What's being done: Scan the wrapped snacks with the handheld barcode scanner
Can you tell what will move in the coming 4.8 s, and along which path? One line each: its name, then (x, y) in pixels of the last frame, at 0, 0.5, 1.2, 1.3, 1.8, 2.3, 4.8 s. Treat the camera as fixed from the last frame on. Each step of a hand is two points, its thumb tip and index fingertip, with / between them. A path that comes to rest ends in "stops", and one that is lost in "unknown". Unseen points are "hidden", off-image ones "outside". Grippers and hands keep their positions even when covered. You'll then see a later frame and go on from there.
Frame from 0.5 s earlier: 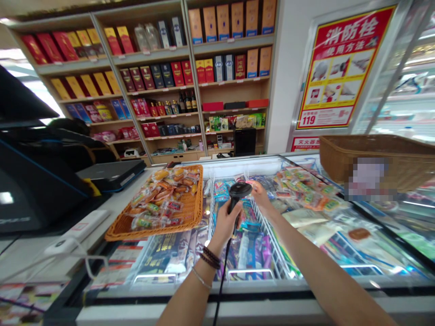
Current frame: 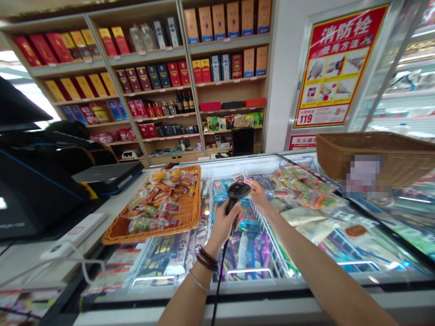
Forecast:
black handheld barcode scanner: (236, 197) (236, 196) (235, 195) (231, 193) (206, 187) (134, 202) (251, 185)
small clear-wrapped snack: (248, 184) (248, 184) (248, 183) (257, 179) hidden hidden hidden
left hand: (244, 200)/(239, 209) (242, 201)/(238, 209) (241, 201)/(238, 208) (238, 198)/(235, 206) (213, 188)/(213, 198) (140, 199)/(146, 212) (260, 184)/(254, 195)

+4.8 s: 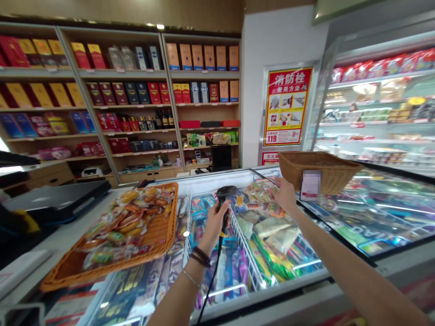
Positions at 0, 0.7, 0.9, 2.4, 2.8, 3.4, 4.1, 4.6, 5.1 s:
black handheld barcode scanner: (224, 199) (97, 219) (81, 231) (199, 209) (200, 209) (204, 202) (168, 197) (140, 210) (107, 226)
orange wrapped snack: hidden hidden (125, 213) (217, 203) (218, 202) hidden hidden hidden hidden
left hand: (231, 198)/(227, 209) (109, 213)/(111, 227) (92, 223)/(95, 238) (205, 209)/(203, 220) (204, 209)/(203, 221) (212, 202)/(209, 212) (176, 195)/(175, 206) unknown
right hand: (270, 187)/(271, 179) (170, 194)/(163, 188) (140, 219)/(124, 217) (211, 200)/(214, 198) (211, 202)/(214, 198) unknown

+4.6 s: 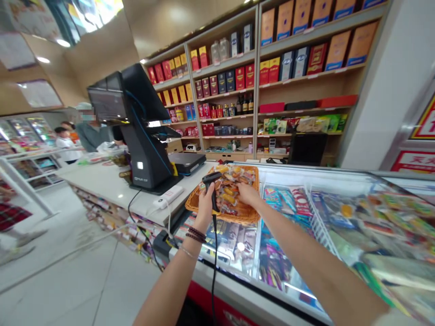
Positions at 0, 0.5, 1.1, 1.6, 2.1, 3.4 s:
black handheld barcode scanner: (238, 180) (217, 184) (278, 188) (288, 200) (293, 202) (297, 205)
orange wrapped snack: hidden (240, 185) (297, 195) (307, 199) (308, 199) (315, 200)
right hand: (241, 193)/(236, 187) (234, 185)/(236, 188) (293, 190)/(292, 190) (303, 196)/(303, 194) (302, 197)/(303, 194) (306, 199)/(310, 196)

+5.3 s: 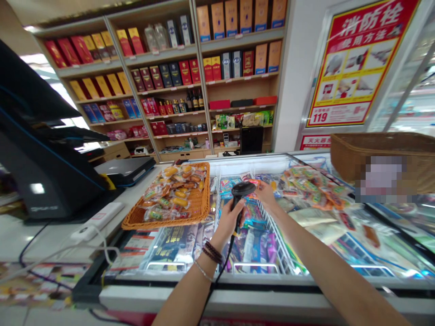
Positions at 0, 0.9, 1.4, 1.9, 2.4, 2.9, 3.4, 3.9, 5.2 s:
black handheld barcode scanner: (240, 195) (193, 181) (144, 199) (152, 198) (224, 185) (240, 193) (243, 194) (242, 190) (164, 185)
green-labelled wrapped snack: hidden hidden hidden (181, 204) (244, 186) (258, 178) (258, 180) (263, 178) hidden
left hand: (247, 199)/(242, 208) (200, 182)/(199, 192) (151, 195)/(152, 206) (159, 195)/(160, 208) (232, 185)/(230, 195) (247, 194)/(243, 204) (249, 196)/(244, 207) (249, 192)/(245, 200) (172, 182)/(173, 193)
right hand: (247, 186)/(248, 184) (281, 163)/(282, 157) (172, 204)/(173, 200) (175, 211)/(179, 205) (242, 185)/(245, 180) (257, 180)/(259, 176) (256, 180)/(258, 176) (262, 177)/(263, 174) (189, 188)/(191, 183)

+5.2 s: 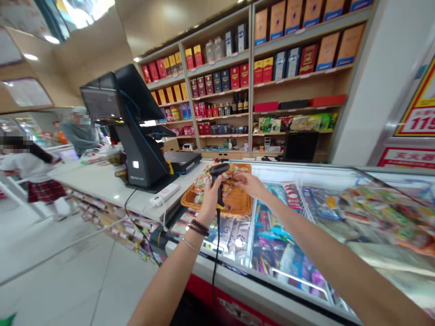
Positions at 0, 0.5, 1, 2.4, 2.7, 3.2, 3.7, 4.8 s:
black handheld barcode scanner: (217, 176) (209, 186) (250, 182) (289, 202) (290, 202) (292, 199) (283, 182) (233, 186)
red and clear wrapped snack: hidden (229, 195) hidden (301, 192) (302, 193) (311, 192) hidden hidden
left hand: (226, 174)/(223, 184) (218, 183)/(213, 194) (259, 183)/(253, 193) (298, 205)/(290, 215) (300, 206)/(290, 216) (302, 201)/(292, 213) (296, 182)/(286, 193) (241, 185)/(235, 195)
right hand: (233, 183)/(235, 179) (220, 204)/(230, 200) unknown

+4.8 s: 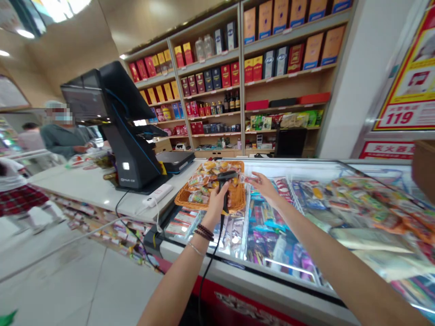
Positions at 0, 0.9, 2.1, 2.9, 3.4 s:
black handheld barcode scanner: (225, 182) (275, 192) (280, 195) stops
small reddish wrapped snack: (247, 179) (293, 187) stops
left hand: (232, 181)/(228, 191) (285, 193)/(276, 204) (288, 199)/(278, 208) stops
right hand: (245, 180)/(247, 176) (294, 180)/(292, 184) stops

